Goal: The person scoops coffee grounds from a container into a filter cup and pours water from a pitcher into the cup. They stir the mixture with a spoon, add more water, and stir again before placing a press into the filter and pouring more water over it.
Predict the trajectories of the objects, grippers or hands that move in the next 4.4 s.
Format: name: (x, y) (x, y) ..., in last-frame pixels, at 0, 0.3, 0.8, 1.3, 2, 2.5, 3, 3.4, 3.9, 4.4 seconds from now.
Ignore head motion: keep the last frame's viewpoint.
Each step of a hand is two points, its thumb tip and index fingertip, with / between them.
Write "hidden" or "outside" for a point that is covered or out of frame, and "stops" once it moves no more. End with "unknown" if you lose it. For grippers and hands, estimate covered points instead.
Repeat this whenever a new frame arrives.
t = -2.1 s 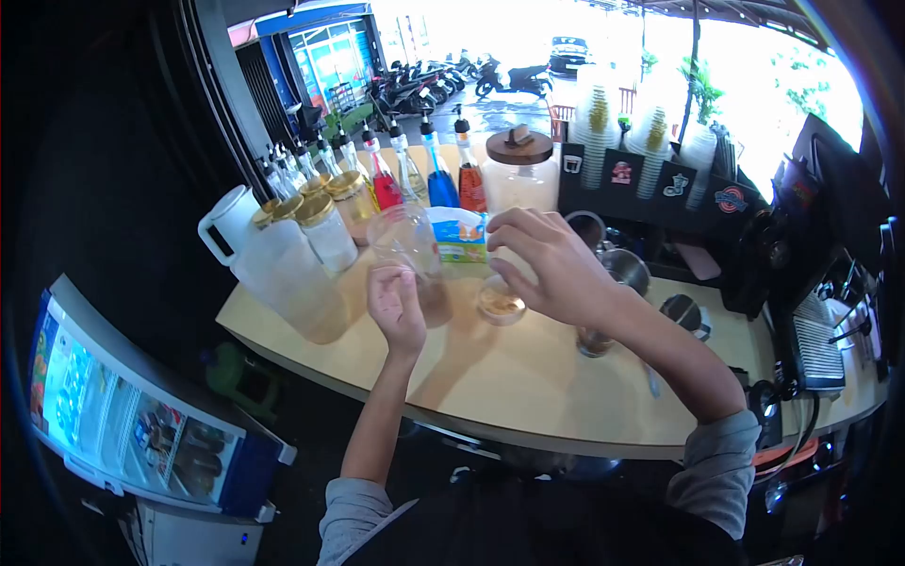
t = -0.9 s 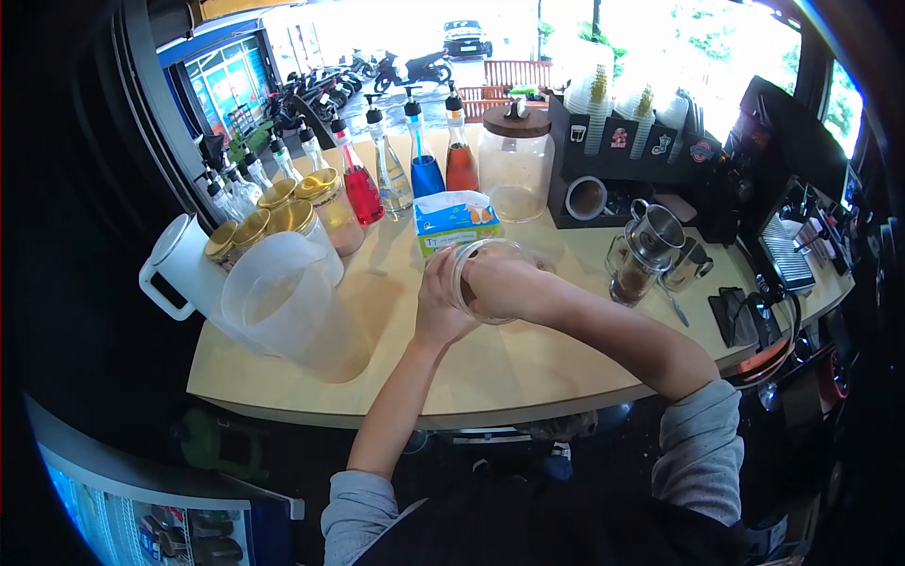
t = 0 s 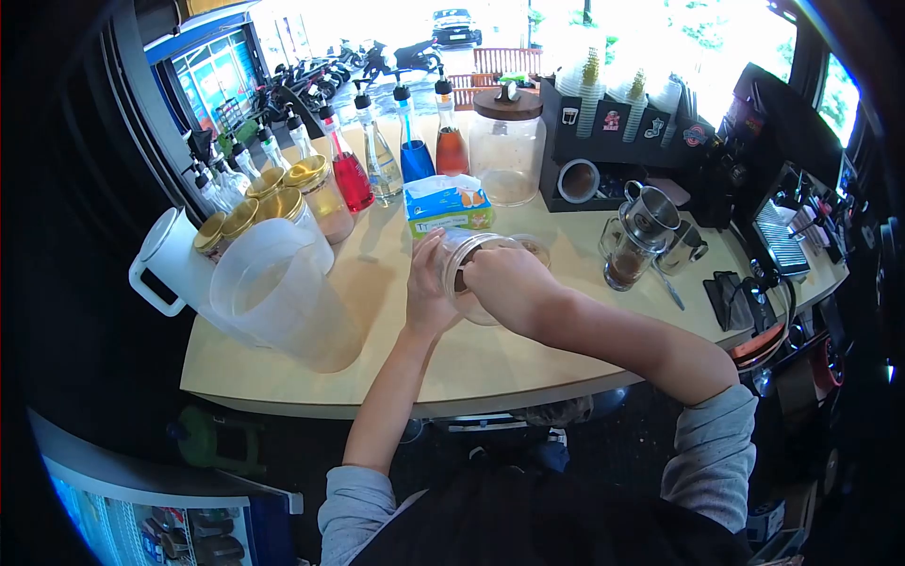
clear plastic coffee jar: (477, 276) (475, 273) (472, 272) (463, 257) (461, 249) (462, 270) (462, 270) (468, 247) (468, 240) (466, 231)
white plastic spoon: hidden (467, 283) (472, 287) (479, 279) (476, 264) (472, 265) (456, 280) (475, 258) (499, 231) (533, 190)
left hand: (490, 286)/(437, 233) (488, 282)/(438, 233) (487, 286)/(435, 233) (487, 281)/(431, 229) (479, 276)/(427, 226) (480, 277)/(425, 232) (481, 278)/(430, 232) (478, 275)/(431, 226) (472, 277)/(429, 221) (489, 276)/(437, 225)
right hand: (488, 292)/(487, 290) (500, 295)/(493, 292) (512, 299)/(500, 290) (515, 263)/(506, 265) (510, 249)/(499, 243) (502, 280)/(495, 272) (497, 298)/(489, 293) (505, 261)/(489, 260) (533, 221)/(515, 222) (579, 189)/(568, 188)

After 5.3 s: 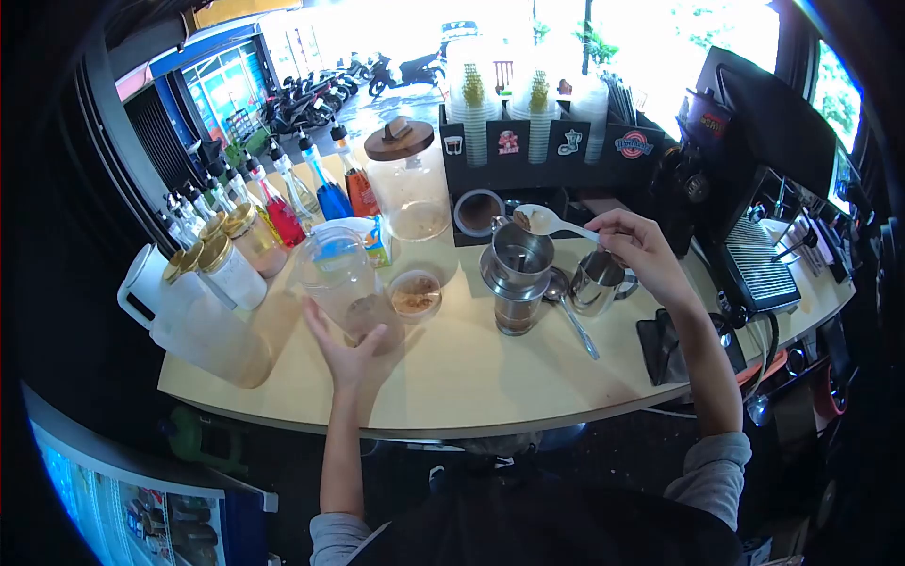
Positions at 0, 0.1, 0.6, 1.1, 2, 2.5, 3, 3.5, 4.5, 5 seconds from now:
white plastic spoon: (563, 226) (570, 227) (566, 230) (573, 241) (571, 239) (554, 259) (568, 248) (558, 246) (416, 281) (353, 297)
left hand: (384, 323)/(329, 295) (364, 323)/(301, 310) (534, 282)/(493, 228) (540, 289)/(504, 242) unknown
right hand: (601, 236)/(587, 230) (607, 237)/(592, 229) (606, 240)/(593, 230) (610, 249)/(599, 237) (606, 247)/(595, 233) (591, 262)/(579, 250) (611, 255)/(598, 242) (598, 263)/(586, 245) (397, 207)/(392, 198) (627, 272)/(629, 267)

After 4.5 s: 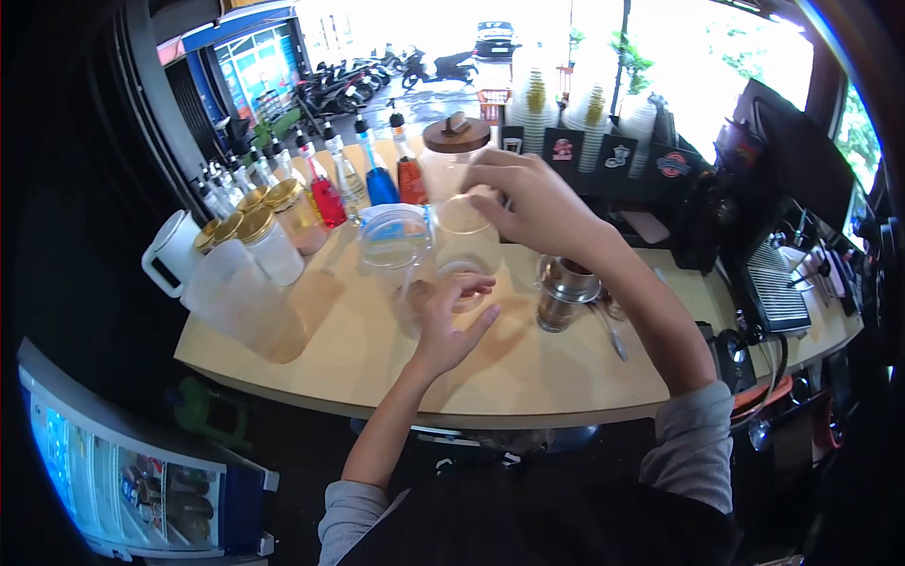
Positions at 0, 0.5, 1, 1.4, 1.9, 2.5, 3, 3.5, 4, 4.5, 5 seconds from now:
white plastic spoon: (475, 269) (409, 279) stops
small steel pitcher: (643, 287) (643, 287) (662, 275) (668, 230) (645, 213) (640, 209) (643, 209) (643, 207) (637, 203) (649, 208) (654, 206)
left hand: (496, 307)/(491, 279) (583, 292)/(556, 232) (582, 291)/(557, 242) stops
right hand: (480, 197)/(474, 189) (659, 282)/(660, 278) (675, 267)/(672, 273) (668, 216)/(676, 222) (635, 197)/(649, 197) (622, 194)/(643, 191) (624, 195)/(644, 192) (625, 193)/(643, 190) (617, 187)/(635, 181) (624, 190)/(645, 187) (631, 191)/(651, 188)

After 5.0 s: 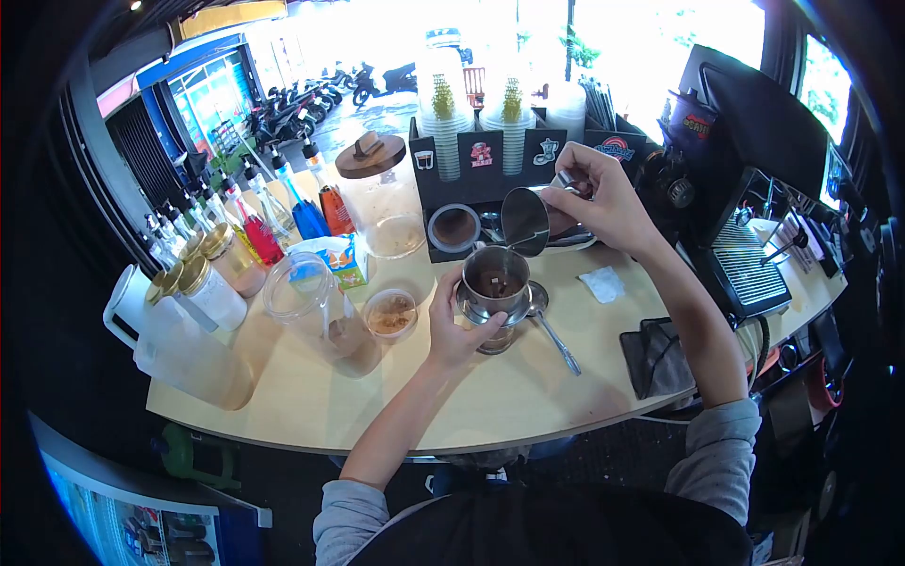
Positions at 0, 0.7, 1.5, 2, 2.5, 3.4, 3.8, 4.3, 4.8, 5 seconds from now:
small steel pitcher: (532, 219) (506, 215) (553, 227) (594, 289) (576, 288) stops
metal spoon: (550, 328) (550, 328) (550, 328) (550, 328) (550, 328) (592, 275) (538, 267) (524, 277) stops
right hand: (544, 192)/(570, 184) (520, 190)/(546, 181) (570, 198)/(591, 197) (616, 267)/(623, 275) (621, 282)/(624, 284) (619, 270)/(608, 270) (545, 271)/(538, 256) (533, 285)/(527, 270) (530, 299)/(528, 282) (526, 297)/(527, 282)

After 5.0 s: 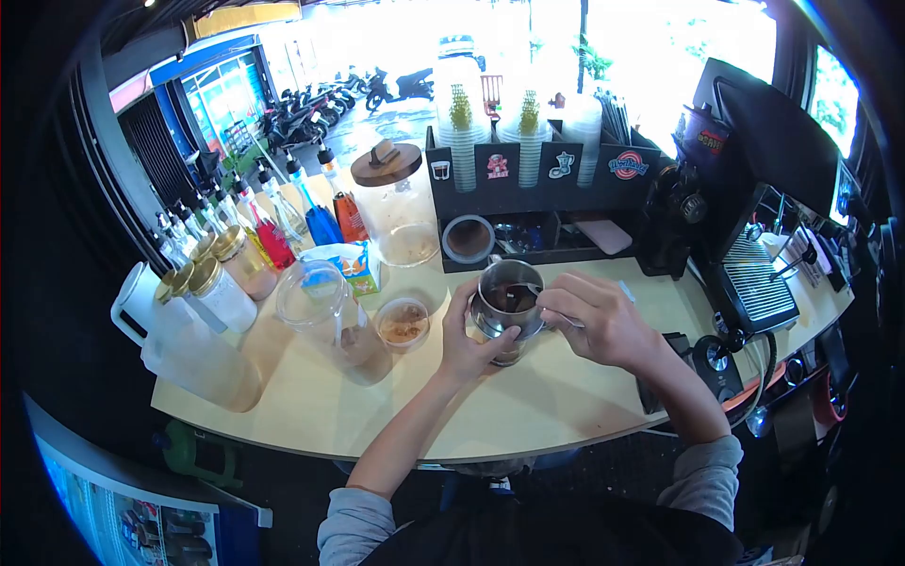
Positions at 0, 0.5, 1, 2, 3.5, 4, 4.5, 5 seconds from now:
metal spoon: (540, 300) (528, 298) (518, 302) (553, 288) (548, 274) (544, 271) (537, 270) (545, 277)
left hand: (518, 328)/(488, 276) (518, 328)/(490, 278) (520, 329)/(490, 278) (532, 319)/(490, 264) (523, 315)/(485, 249) (510, 322)/(490, 259) stops
right hand: (542, 313)/(543, 299) (535, 314)/(533, 302) (523, 313)/(521, 299) (548, 298)/(546, 285) (541, 281)/(538, 269) stops

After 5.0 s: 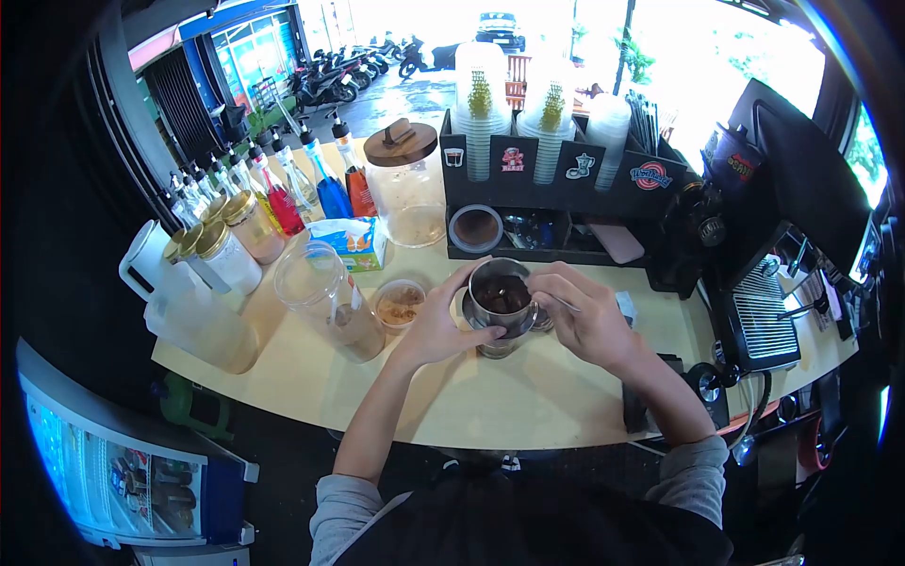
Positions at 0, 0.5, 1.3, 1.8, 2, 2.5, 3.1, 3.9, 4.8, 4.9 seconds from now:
metal spoon: (537, 291) (540, 292) (544, 309) (532, 311) (542, 311) (536, 309) (547, 319) (550, 315) (500, 269) (482, 266)
steel coffee filter cup: (501, 294) (507, 300) (508, 302) (506, 304) (509, 306) (511, 306) (515, 308) (511, 306) (519, 310) (519, 310)
left hand: (503, 334)/(494, 256) (520, 333)/(495, 272) (516, 341)/(505, 260) (536, 331)/(501, 269) (526, 334)/(503, 261) (540, 335)/(504, 261) (539, 340)/(508, 264) (531, 335)/(497, 273) (507, 288)/(509, 277) (500, 282)/(498, 273)
right hand: (531, 297)/(533, 286) (535, 296)/(535, 287) (540, 309)/(538, 298) (533, 316)/(534, 303) (539, 313)/(539, 302) (535, 317)/(536, 301) (542, 330)/(541, 314) (539, 325)/(542, 310) (622, 303)/(624, 287) (622, 318)/(625, 306)

